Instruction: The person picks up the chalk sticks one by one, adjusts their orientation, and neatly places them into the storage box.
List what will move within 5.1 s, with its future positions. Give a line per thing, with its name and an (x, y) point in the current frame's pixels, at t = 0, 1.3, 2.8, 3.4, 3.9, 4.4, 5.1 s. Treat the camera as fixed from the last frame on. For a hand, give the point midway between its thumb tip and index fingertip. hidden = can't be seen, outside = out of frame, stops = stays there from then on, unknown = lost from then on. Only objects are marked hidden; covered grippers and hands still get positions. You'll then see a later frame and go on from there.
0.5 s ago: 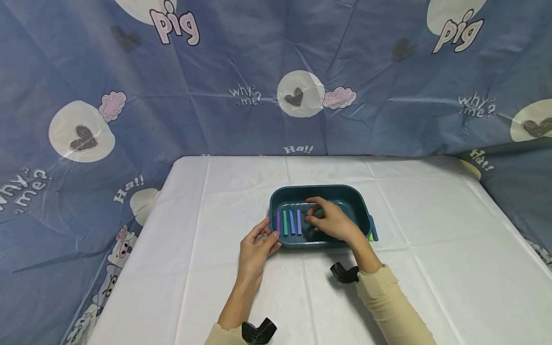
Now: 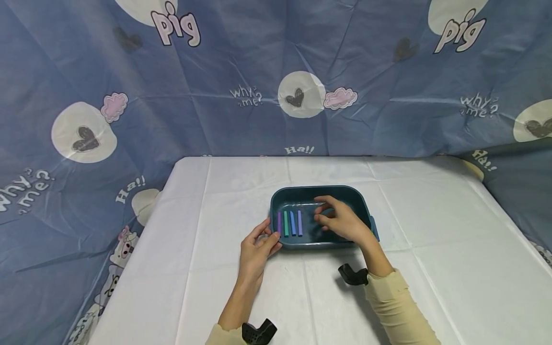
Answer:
right hand: (309, 208) (323, 204) (346, 199) (356, 197) (365, 199) (374, 203) (371, 218)

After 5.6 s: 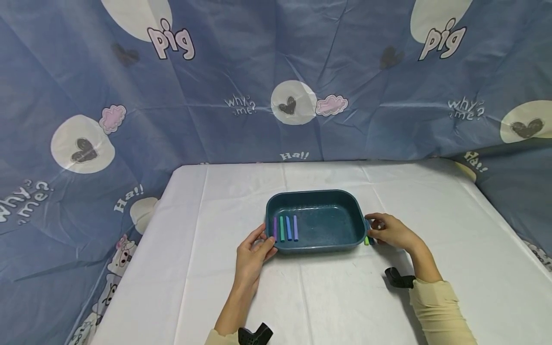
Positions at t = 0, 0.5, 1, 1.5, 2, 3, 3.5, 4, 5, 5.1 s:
dark blue chalk stick: (370, 231) (370, 232) (370, 228) (370, 217) (367, 213) (352, 210) (344, 211) (339, 211) (320, 220) (319, 221)
right hand: (360, 225) (360, 225) (361, 220) (362, 209) (359, 204) (344, 202) (337, 203) (331, 204) (313, 212) (312, 213)

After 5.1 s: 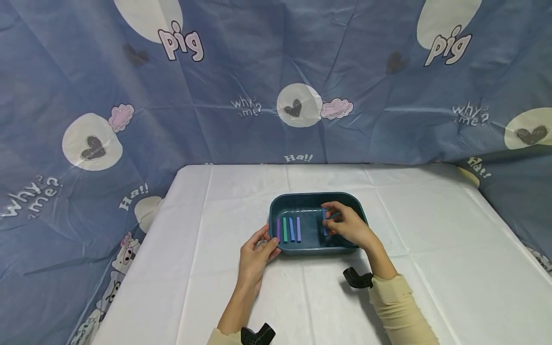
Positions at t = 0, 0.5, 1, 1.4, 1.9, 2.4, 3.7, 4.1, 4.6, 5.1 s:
dark blue chalk stick: (324, 222) (319, 224) (313, 225) (311, 226) (309, 226) stops
right hand: (316, 214) (310, 216) (306, 218) (303, 219) (301, 220) (299, 221) (298, 220) (303, 215) (309, 213) (313, 213)

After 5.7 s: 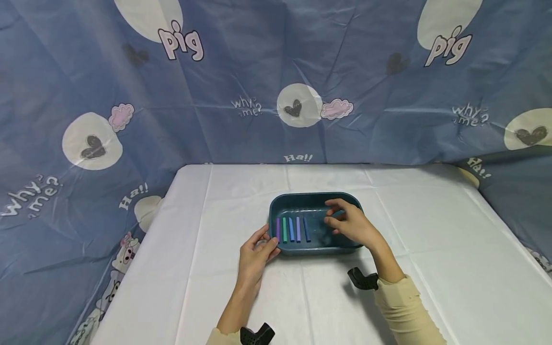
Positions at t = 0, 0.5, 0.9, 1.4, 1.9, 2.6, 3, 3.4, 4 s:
lime green chalk stick: (369, 243) (369, 243) (369, 243) (369, 243) (369, 243) (369, 243) (369, 243) (369, 239) (372, 226)
right hand: (319, 211) (330, 209) (339, 207) (350, 205) (363, 205) (367, 211) (362, 220) (360, 224) (363, 217)

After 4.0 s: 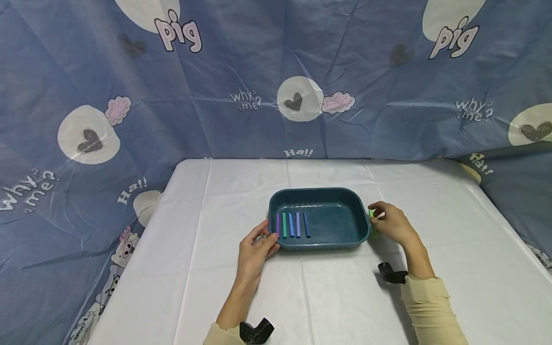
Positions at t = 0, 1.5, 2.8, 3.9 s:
lime green chalk stick: (373, 222) (346, 209) (318, 218) (313, 221)
right hand: (363, 213) (338, 199) (310, 209) (305, 213)

